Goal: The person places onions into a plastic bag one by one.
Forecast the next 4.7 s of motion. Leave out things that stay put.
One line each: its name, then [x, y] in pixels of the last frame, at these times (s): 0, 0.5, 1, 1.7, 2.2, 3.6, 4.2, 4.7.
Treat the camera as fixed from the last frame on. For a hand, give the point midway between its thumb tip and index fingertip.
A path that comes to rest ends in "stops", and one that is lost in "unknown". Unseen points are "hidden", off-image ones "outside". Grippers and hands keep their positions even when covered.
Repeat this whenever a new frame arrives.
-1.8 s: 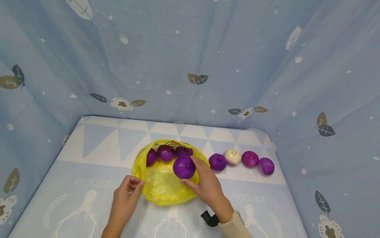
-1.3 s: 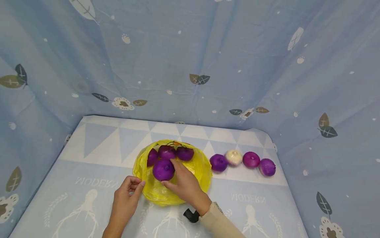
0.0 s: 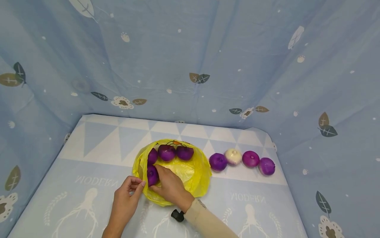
right hand: [149, 177] [148, 176] [151, 176] [185, 169] [220, 164] [272, 167] [269, 168] [268, 169]

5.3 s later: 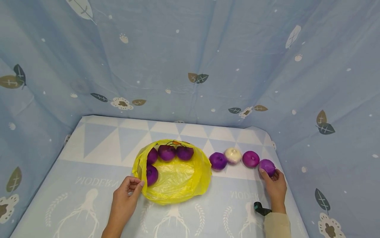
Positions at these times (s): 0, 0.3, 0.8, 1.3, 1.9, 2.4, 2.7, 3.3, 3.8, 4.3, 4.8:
light purple onion: [267, 168] [267, 168] [265, 165] [256, 160] [229, 158] [192, 168] [177, 168] [170, 169] stops
right hand: [269, 170] [269, 170] [268, 167] [256, 162] [229, 161] [193, 169] [178, 169] [170, 169] [168, 170] [167, 169] [177, 167]

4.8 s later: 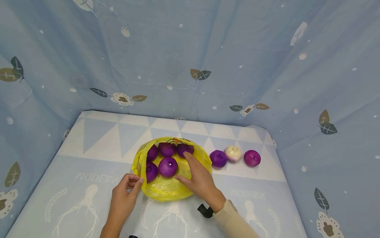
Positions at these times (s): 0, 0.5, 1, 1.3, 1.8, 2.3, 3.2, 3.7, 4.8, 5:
dark purple onion: [218, 159] [218, 159] [218, 159] [218, 159] [218, 158] [218, 159] [221, 156] [217, 153] [188, 166] [188, 165]
right hand: [178, 165] [208, 155] [219, 154] [217, 157] [216, 158] [216, 159] [220, 157] [214, 156] [187, 167] [187, 166]

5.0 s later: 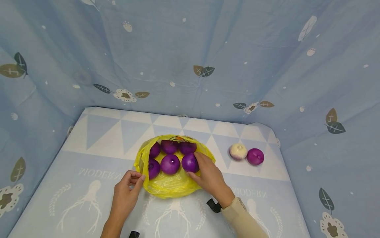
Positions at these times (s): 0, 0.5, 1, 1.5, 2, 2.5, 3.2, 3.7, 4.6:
right hand: [189, 164] [188, 164] [188, 164] [187, 164] [188, 164] [187, 173] [190, 167] [190, 166] [219, 157]

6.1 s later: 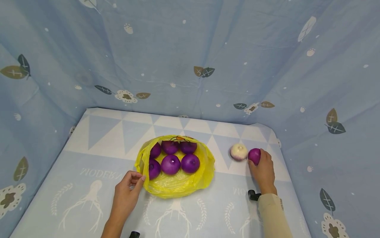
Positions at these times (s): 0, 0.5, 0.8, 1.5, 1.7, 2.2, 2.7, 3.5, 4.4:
magenta onion: [255, 156] [256, 159] [256, 162] [241, 162] [231, 162] [195, 171] [168, 181] [160, 185] [162, 184]
right hand: [255, 156] [256, 158] [255, 161] [240, 161] [229, 162] [192, 172] [165, 182] [156, 186] [161, 183]

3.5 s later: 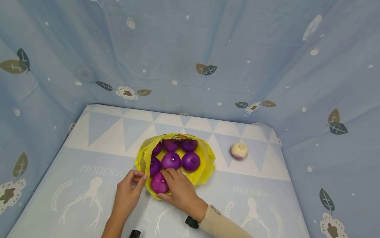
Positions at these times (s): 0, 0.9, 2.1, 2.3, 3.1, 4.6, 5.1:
white onion: [239, 151] [239, 151] [239, 151] [239, 151] [239, 150] [222, 162] [194, 167]
right hand: [157, 184] [162, 181] [232, 141] [236, 143] [238, 150] [218, 162] [192, 169]

